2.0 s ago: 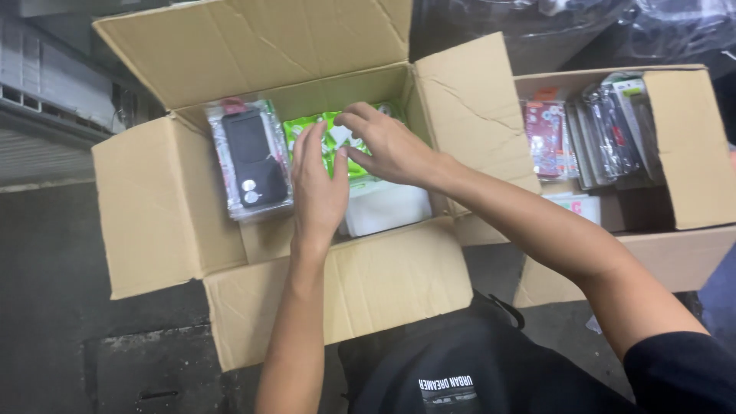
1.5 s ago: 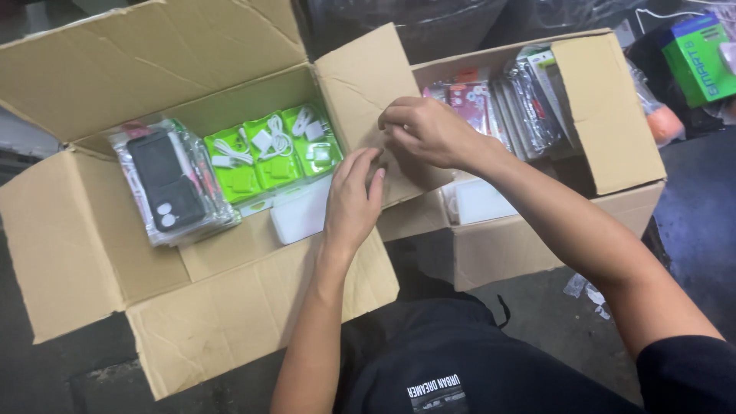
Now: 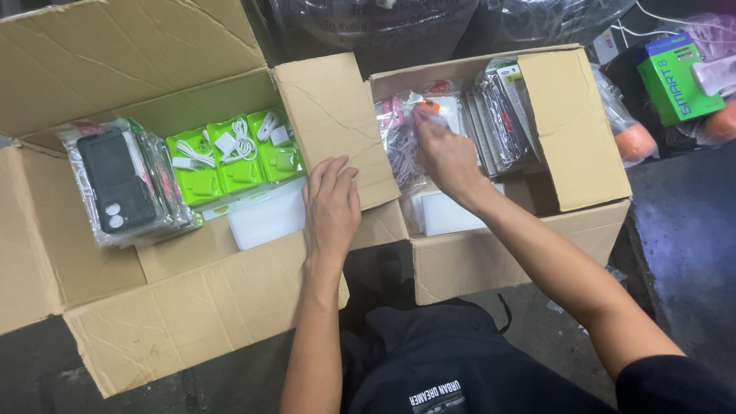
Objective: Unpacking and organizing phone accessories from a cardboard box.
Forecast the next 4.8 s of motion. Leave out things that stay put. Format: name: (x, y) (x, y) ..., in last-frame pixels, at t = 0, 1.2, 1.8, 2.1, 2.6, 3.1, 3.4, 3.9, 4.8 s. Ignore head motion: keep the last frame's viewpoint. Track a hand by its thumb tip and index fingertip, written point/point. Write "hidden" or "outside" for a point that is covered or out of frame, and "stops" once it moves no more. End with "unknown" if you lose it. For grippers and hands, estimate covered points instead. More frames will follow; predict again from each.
maroon phone case: (405, 144) (284, 139) (315, 151) (303, 158) (309, 160) (313, 159) (314, 161) (319, 160) (292, 178)
clear plastic bag with pink tab: (405, 140) (274, 130) (319, 143) (308, 150) (315, 157) (319, 157) (321, 158) (320, 159) (292, 178)
white foam insert: hidden (283, 139) (314, 151) (302, 158) (307, 160) (311, 160) (313, 161) (317, 160) (278, 181)
left hand: (352, 186)/(353, 171) (295, 191)/(271, 164) (258, 204)/(238, 184) (256, 205)/(232, 183) (276, 210)/(241, 190) (273, 208)/(246, 187) (261, 207)/(245, 186) (242, 200)/(249, 194) (224, 211)/(228, 207)
right hand: (426, 145)/(426, 131) (337, 179)/(345, 150) (287, 207)/(295, 174) (298, 193)/(300, 193) (294, 191)/(291, 190) (292, 190)/(291, 187) (294, 191)/(292, 186) (307, 186)/(302, 187) (284, 214)/(239, 138)

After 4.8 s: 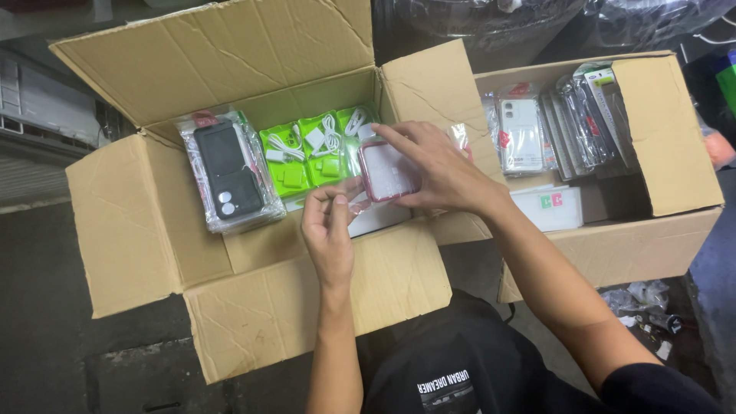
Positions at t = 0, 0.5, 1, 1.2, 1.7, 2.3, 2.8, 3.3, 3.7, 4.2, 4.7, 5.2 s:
maroon phone case: (414, 167) (429, 164) (440, 166) (442, 165) (448, 166) (443, 165) (434, 165) (420, 173) (429, 155) (420, 163) (419, 168) (408, 176)
clear plastic bag with pink tab: (412, 167) (422, 166) (428, 169) (431, 169) (437, 164) (439, 162) (432, 164) (424, 170) (429, 154) (424, 162) (427, 166) (426, 172)
white foam insert: (403, 169) (414, 169) (423, 172) (424, 171) (432, 166) (430, 167) (420, 169) (409, 178) (415, 157) (407, 167) (408, 173) (400, 179)
left hand: (339, 196)/(342, 193) (347, 195)/(344, 186) (345, 194)/(346, 192) (358, 194)/(354, 189) (379, 198)/(376, 190) (377, 199)/(372, 185) (375, 193)/(374, 183) (365, 184)/(367, 177) (376, 195)/(374, 190) (360, 188)/(362, 180) (372, 195)/(365, 185) (357, 193)/(351, 186)
right hand: (399, 202)/(374, 125) (419, 201)/(386, 143) (426, 205)/(395, 146) (420, 205)/(395, 142) (418, 195)/(405, 131) (419, 196)/(397, 136) (417, 203)/(390, 144) (411, 205)/(377, 152) (414, 185)/(392, 126) (413, 194)/(385, 136) (413, 207)/(382, 148) (414, 206)/(389, 145)

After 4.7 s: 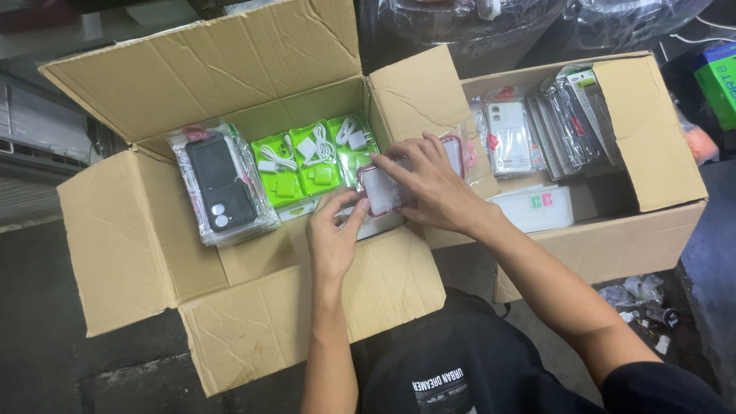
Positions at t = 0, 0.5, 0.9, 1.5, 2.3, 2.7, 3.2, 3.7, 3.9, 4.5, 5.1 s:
maroon phone case: (411, 175) (401, 183) (398, 183) (355, 186) (358, 211) (360, 215) (367, 215) stops
clear plastic bag with pink tab: (419, 171) (418, 177) (422, 175) (427, 176) (421, 155) (406, 159) (377, 163) (380, 178) (383, 182) (379, 195) (364, 193)
white foam insert: (400, 179) (393, 187) (390, 185) (355, 186) (358, 211) (360, 215) (368, 215) stops
left hand: (366, 202)/(358, 193) (351, 201)/(345, 194) (360, 202)/(350, 198) (306, 201)/(305, 195) (325, 225)/(312, 192) (329, 225)/(315, 198) (360, 210)/(355, 192) (361, 204)/(360, 203) (361, 204)/(360, 206) (354, 202)/(352, 192) (328, 198)/(329, 192)
right hand: (407, 213)/(374, 155) (408, 212)/(381, 152) (413, 209)/(388, 149) (417, 199)/(397, 142) (424, 183)/(414, 119) (415, 191)/(409, 121) (367, 203)/(396, 115) (366, 223)/(383, 130) (382, 195)/(388, 140) (396, 176)/(396, 167) (394, 190)/(394, 187)

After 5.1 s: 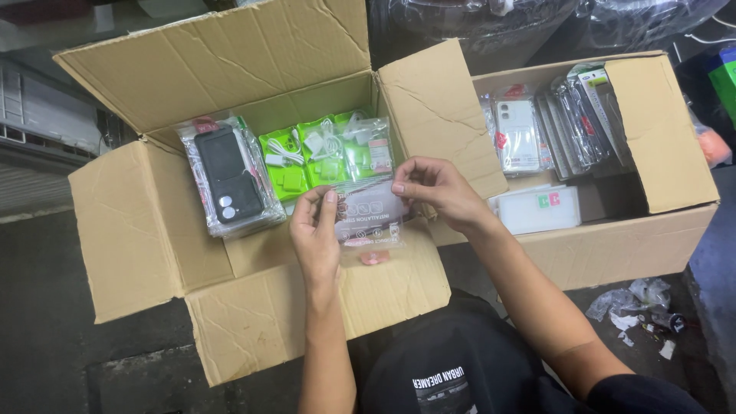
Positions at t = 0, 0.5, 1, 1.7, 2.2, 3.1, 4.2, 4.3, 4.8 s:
clear plastic bag with pink tab: (367, 190) (373, 177) (359, 172) (358, 192) (374, 221) (387, 243) (375, 253) (378, 249) (380, 245)
left hand: (331, 194)/(332, 189) (355, 203)/(345, 188) (345, 201)/(337, 189) (341, 202)/(326, 181) (328, 195)/(317, 173) (336, 197)/(337, 183) (336, 196)/(332, 178) (342, 197)/(332, 179) (352, 199)/(334, 176)
right hand: (396, 188)/(397, 185) (403, 185)/(402, 173) (403, 197)/(402, 185) (411, 214)/(402, 197) (398, 210)/(390, 198) (388, 176)/(381, 161) (401, 198)/(381, 187) (394, 203)/(376, 182) (372, 194)/(371, 174)

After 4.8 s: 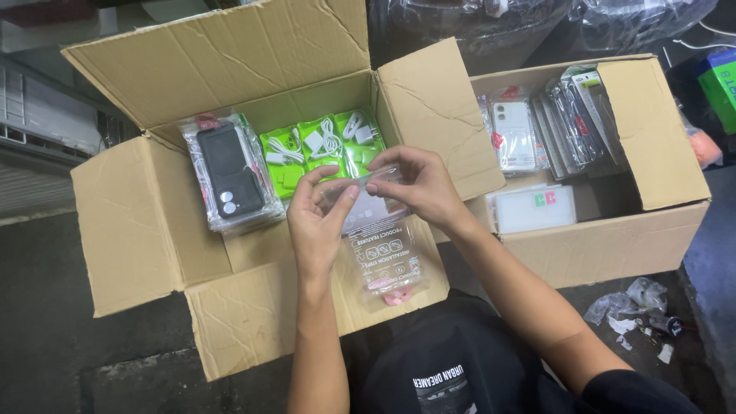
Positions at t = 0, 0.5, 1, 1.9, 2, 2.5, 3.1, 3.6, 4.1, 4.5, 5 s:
maroon phone case: (366, 206) (366, 206) (366, 206) (366, 206) (366, 206) (364, 198) (374, 196) (327, 182) (348, 194) (336, 199) (333, 189)
clear plastic bag with pink tab: (381, 237) (380, 236) (384, 234) (388, 230) (390, 227) (409, 176) (429, 169) (404, 184) (377, 167) (361, 175) (343, 170)
white foam insert: (366, 206) (366, 206) (366, 206) (366, 206) (366, 206) (364, 198) (374, 202) (327, 183) (348, 194) (336, 199) (334, 188)
left hand: (353, 191)/(335, 169) (334, 180)/(339, 166) (360, 181)/(347, 163) (367, 166)/(368, 158) (364, 162)/(367, 157) (351, 197)/(344, 173) (356, 203)/(347, 192) (304, 193)/(296, 170) (331, 196)/(328, 165) (318, 197)/(315, 166) (308, 185)/(291, 168)
right hand: (373, 186)/(372, 167) (383, 182)/(383, 166) (388, 179)/(383, 160) (391, 169)/(385, 159) (393, 167)/(388, 160) (437, 123)/(438, 115) (462, 119)/(455, 111) (436, 136)/(431, 130) (403, 155)/(384, 155) (396, 167)/(373, 164) (393, 178)/(383, 162)

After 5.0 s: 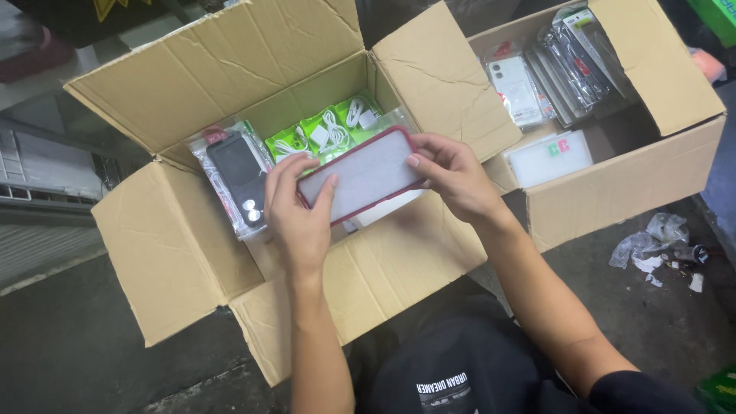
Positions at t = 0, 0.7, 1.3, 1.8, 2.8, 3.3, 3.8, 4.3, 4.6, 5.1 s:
maroon phone case: (360, 176) (388, 151) (404, 137) (442, 102) (448, 108) (437, 108) (394, 129) (344, 161) (327, 181) (299, 192)
clear plastic bag with pink tab: (362, 159) (381, 132) (391, 121) (427, 83) (431, 89) (421, 88) (381, 111) (333, 145) (317, 171) (281, 171)
white foam insert: (360, 176) (387, 155) (406, 145) (382, 164) (393, 185) (398, 179) (398, 190) stops
left hand: (333, 178)/(314, 163) (370, 171)/(336, 156) (387, 161)/(373, 158) (348, 189)/(328, 155) (398, 186)/(382, 164) (415, 176)/(394, 138) (378, 159)/(376, 144) (318, 169)/(294, 146) (303, 178)/(278, 157) (306, 203)/(285, 181)
right hand: (413, 157)/(400, 144) (434, 158)/(429, 138) (444, 150)/(442, 134) (493, 103)/(490, 85) (500, 102)/(494, 86) (490, 104)/(487, 87) (450, 137)/(439, 126) (404, 173)/(396, 152) (381, 202)/(365, 184) (357, 201)/(339, 182)

